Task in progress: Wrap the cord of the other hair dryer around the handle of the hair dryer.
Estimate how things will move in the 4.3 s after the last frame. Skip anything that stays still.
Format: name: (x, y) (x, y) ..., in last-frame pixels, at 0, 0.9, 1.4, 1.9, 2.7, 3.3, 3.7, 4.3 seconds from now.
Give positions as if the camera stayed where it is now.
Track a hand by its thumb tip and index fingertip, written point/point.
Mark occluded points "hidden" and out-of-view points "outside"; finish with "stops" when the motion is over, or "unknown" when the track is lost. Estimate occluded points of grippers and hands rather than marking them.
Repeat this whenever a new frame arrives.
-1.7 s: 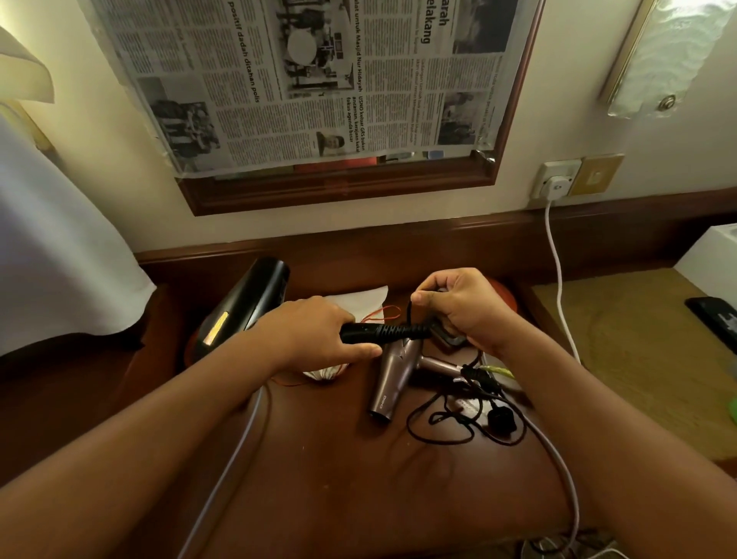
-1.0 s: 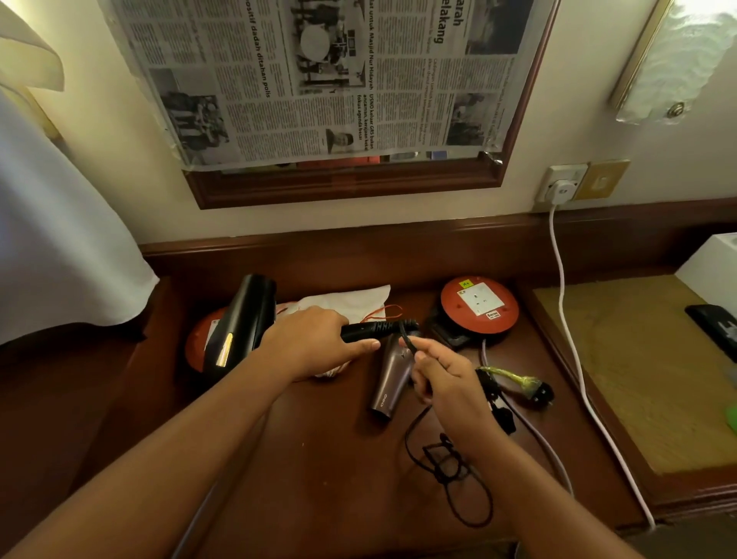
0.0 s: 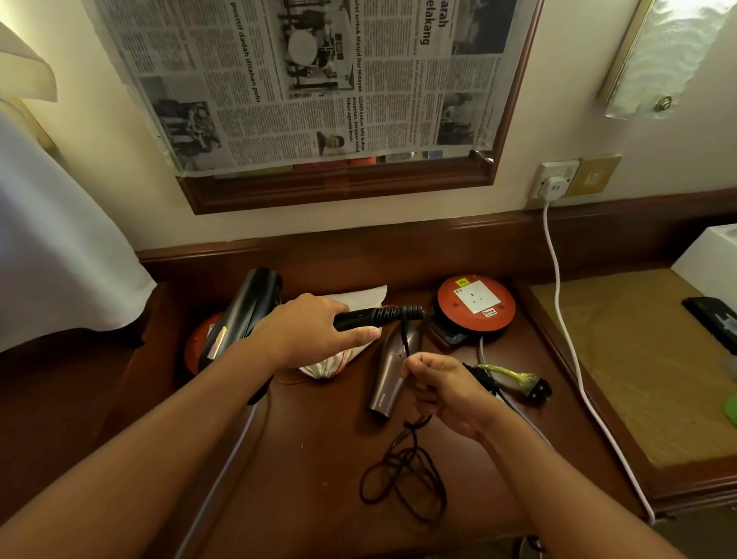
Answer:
black hair dryer: (246, 316) (250, 312) (246, 309) (250, 301) (260, 298) (247, 309) (249, 301) (257, 299)
black power cord: (405, 459) (440, 388) (433, 419) (447, 440) (474, 414) (442, 408) (420, 435) (421, 439)
left hand: (379, 329)/(340, 337) (386, 348)/(346, 349) (382, 320)/(340, 327) (388, 307)/(346, 318) (389, 346)/(358, 341) (378, 337)/(336, 341) (383, 317)/(342, 323) (391, 312)/(352, 320)
right hand: (407, 361)/(401, 379) (408, 293)/(408, 293) (417, 329)/(397, 317) (404, 342)/(398, 360) (417, 313)/(416, 321) (395, 314)/(387, 309) (417, 324)/(403, 331) (412, 333)/(407, 370)

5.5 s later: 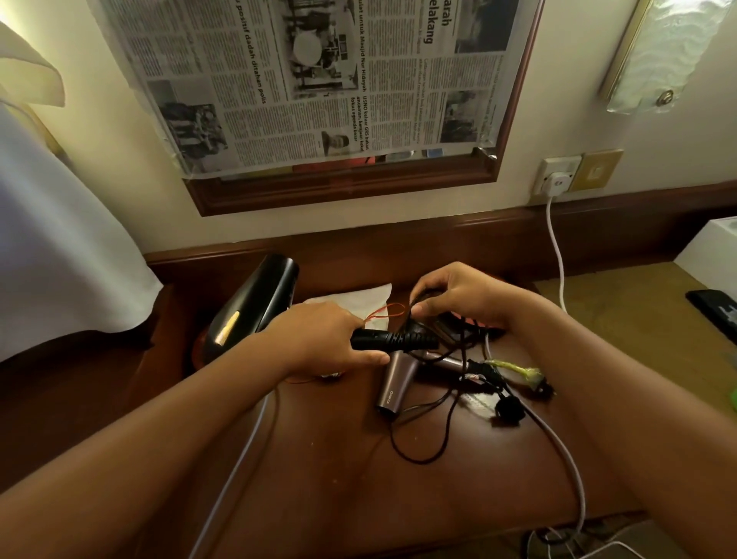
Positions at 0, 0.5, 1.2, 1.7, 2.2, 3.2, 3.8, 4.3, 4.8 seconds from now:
black hair dryer: (256, 307) (267, 320) (275, 308) (276, 298) (292, 300) (268, 313) (279, 302) (284, 284) (286, 281)
black power cord: (444, 394) (436, 401) (424, 427) (418, 438) (429, 433) (433, 402) (408, 420) (447, 411) (434, 411)
left hand: (388, 354)/(356, 345) (396, 359)/(357, 357) (402, 325)/(363, 331) (411, 316)/(372, 320) (428, 320)/(390, 328) (399, 354)/(359, 351) (412, 309)/(375, 297) (419, 293)/(381, 284) (429, 298)/(391, 296)
right hand: (413, 311)/(409, 309) (406, 319)/(397, 313) (426, 342)/(412, 351) (423, 348)/(412, 375) (421, 339)/(410, 368) (424, 318)/(421, 321) (429, 340)/(416, 346) (430, 323)/(422, 353) (433, 332)/(424, 355)

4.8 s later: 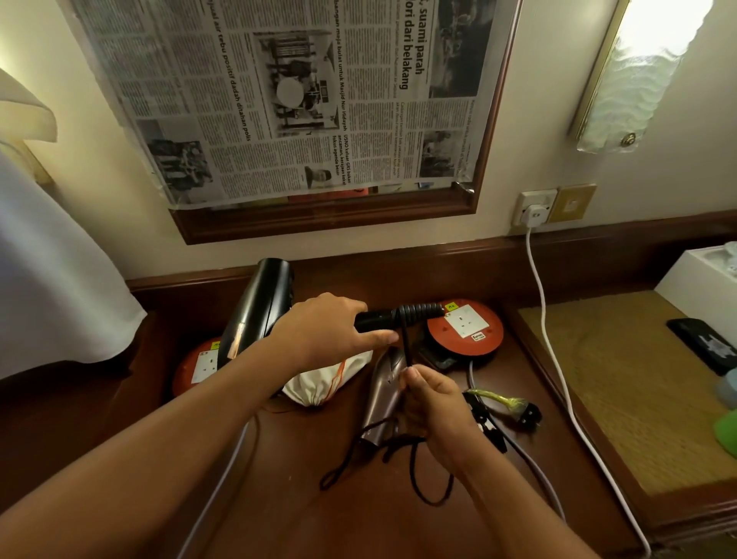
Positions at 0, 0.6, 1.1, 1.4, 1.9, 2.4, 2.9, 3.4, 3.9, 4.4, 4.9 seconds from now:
black hair dryer: (258, 313) (260, 325) (267, 355) (273, 375) (279, 397) (281, 395) (245, 380) (216, 403) (242, 375) (270, 359) (258, 354)
black power cord: (403, 447) (395, 438) (409, 435) (404, 448) (373, 487) (417, 511) (376, 495) (355, 503) (387, 449) (387, 452) (361, 476)
left hand: (399, 332)/(364, 329) (395, 386)/(364, 374) (368, 420)/(361, 405) (370, 426)/(364, 414) (384, 425)/(373, 419) (388, 415)/(376, 410) (354, 411)/(341, 405) (325, 434)/(318, 426) (331, 434)/(324, 421) (350, 407)/(338, 396) (348, 380)/(338, 368)
right hand: (403, 365)/(396, 389) (408, 373)/(398, 375) (406, 369)/(403, 363) (405, 385)/(396, 380) (419, 425)/(407, 425) (407, 428)/(404, 436) (371, 427)/(362, 430) (336, 421)/(338, 438) (357, 396)/(350, 397) (371, 386)/(370, 391) (361, 388)/(356, 402)

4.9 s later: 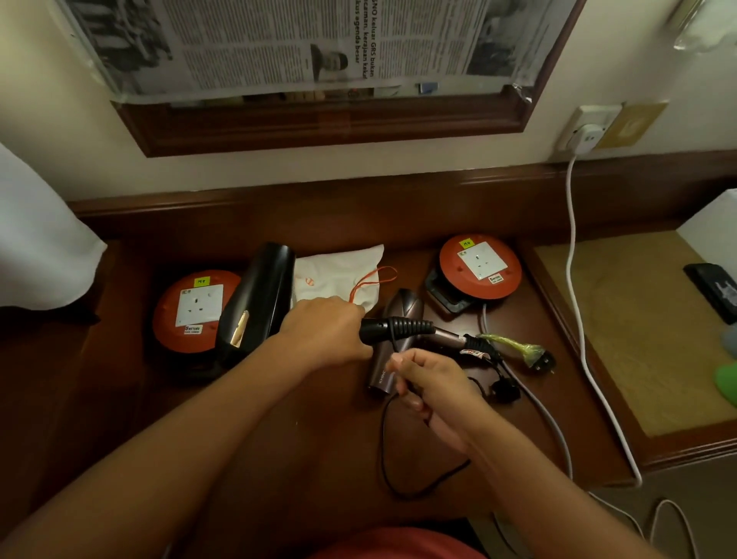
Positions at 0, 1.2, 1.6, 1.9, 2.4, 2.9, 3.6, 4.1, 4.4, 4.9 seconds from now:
black hair dryer: (260, 309) (232, 305) (239, 303) (237, 304) (240, 314) (242, 315) (248, 302) (253, 301) (249, 300) (255, 295)
black power cord: (397, 455) (402, 462) (378, 463) (439, 414) (449, 430) (379, 471) (425, 472) (404, 475) (393, 471) (459, 428)
left hand: (372, 340)/(357, 324) (364, 340)/(341, 334) (376, 356)/(352, 346) (362, 371)/(348, 363) (347, 381)/(342, 369) (357, 354)/(341, 343) (371, 335)/(351, 327) (383, 339)/(362, 329) (382, 341)/(359, 333) (384, 365)/(374, 352)
right hand: (392, 355)/(385, 370) (386, 363)/(382, 387) (389, 348)/(393, 389) (398, 334)/(395, 346) (380, 323)/(381, 320) (379, 348)/(374, 375) (390, 359)/(374, 378) (398, 353)/(386, 376) (395, 359)/(386, 381) (413, 355)/(405, 362)

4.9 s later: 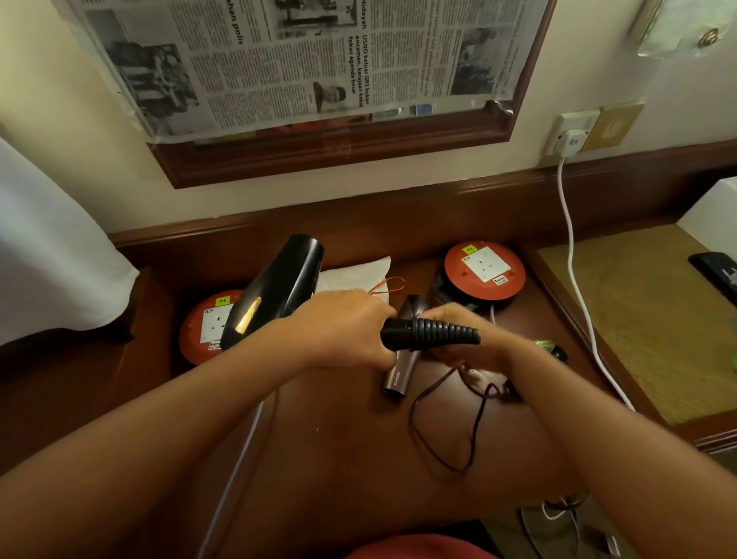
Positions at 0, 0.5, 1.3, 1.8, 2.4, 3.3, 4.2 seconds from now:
black hair dryer: (276, 294) (284, 312) (357, 356) (324, 336) (305, 334) (339, 322) (361, 331)
black power cord: (470, 409) (462, 419) (476, 441) (454, 439) (414, 443) (408, 398) (435, 404)
left hand: (395, 351)/(385, 340) (391, 355)/(380, 341) (404, 310)/(396, 273) (306, 305)/(299, 278) (288, 316)/(268, 285) (318, 303)/(302, 279) (338, 306)/(335, 292)
right hand: (421, 345)/(414, 351) (409, 319)/(404, 325) (427, 361)/(430, 326) (424, 352)/(425, 317) (405, 332)/(406, 298) (446, 316)/(433, 338) (467, 339)/(463, 345)

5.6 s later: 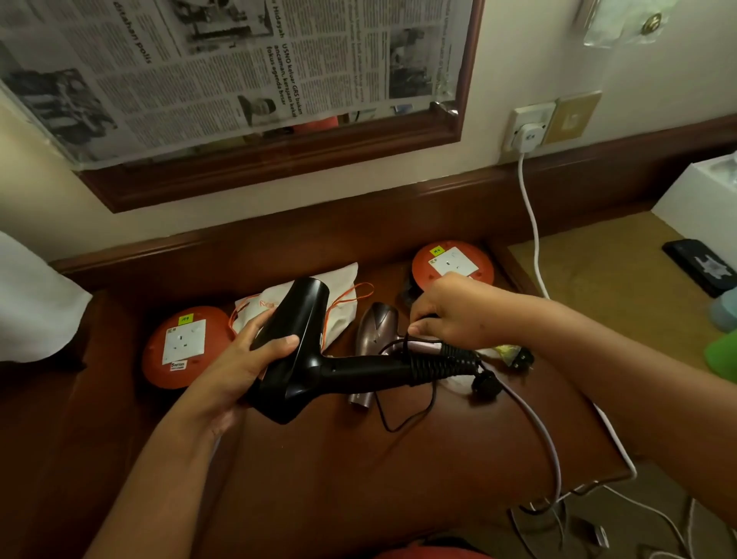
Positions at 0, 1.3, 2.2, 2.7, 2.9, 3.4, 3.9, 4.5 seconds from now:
black hair dryer: (313, 364) (287, 344) (285, 350) (282, 356) (292, 362) (287, 363) (291, 363) (296, 350)
black power cord: (419, 394) (388, 358) (415, 385) (414, 353) (420, 356) (395, 346) (393, 350) (405, 351)
left hand: (305, 344)/(289, 306) (261, 320)/(251, 298) (257, 323)/(269, 304) (265, 330)/(274, 297) (280, 341)/(285, 303) (273, 346)/(259, 306) (276, 343)/(255, 311) (277, 329)/(267, 303)
right hand: (405, 325)/(411, 334) (383, 361)/(368, 389) (388, 355)/(377, 364) (395, 333)/(401, 343) (390, 319)/(389, 327) (376, 326)/(371, 330) (404, 357)/(385, 343) (398, 355)/(412, 417)

